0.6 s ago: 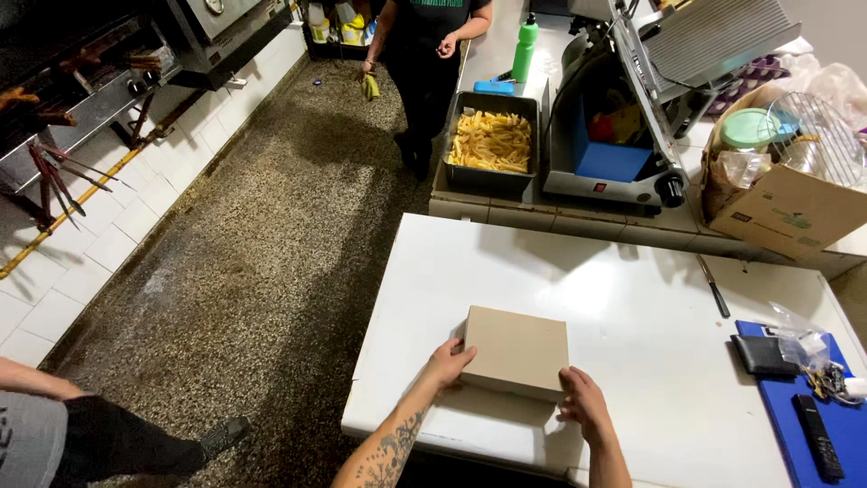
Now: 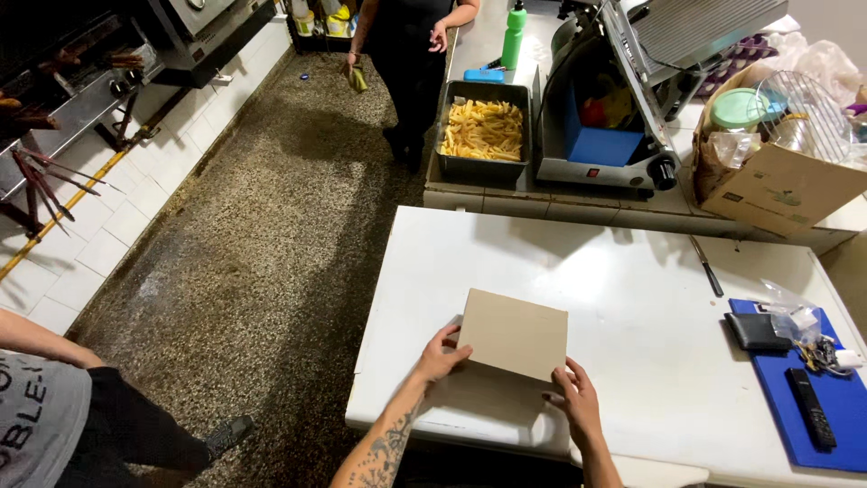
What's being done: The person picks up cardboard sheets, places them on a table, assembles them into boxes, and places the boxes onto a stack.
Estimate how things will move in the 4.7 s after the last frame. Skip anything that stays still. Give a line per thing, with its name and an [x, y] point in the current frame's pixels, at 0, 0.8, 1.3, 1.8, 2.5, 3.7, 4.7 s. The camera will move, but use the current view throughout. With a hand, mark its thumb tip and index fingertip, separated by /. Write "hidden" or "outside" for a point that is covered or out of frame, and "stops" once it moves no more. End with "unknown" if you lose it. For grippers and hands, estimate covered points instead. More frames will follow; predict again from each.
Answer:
folded brown cardboard box: [513, 335] [531, 350] [578, 428] outside outside outside outside
left hand: [470, 347]/[457, 327] [455, 340]/[459, 316] [494, 372]/[510, 343] outside/[695, 487] outside outside outside
right hand: [558, 369]/[561, 357] [552, 428]/[579, 408] outside outside outside outside outside

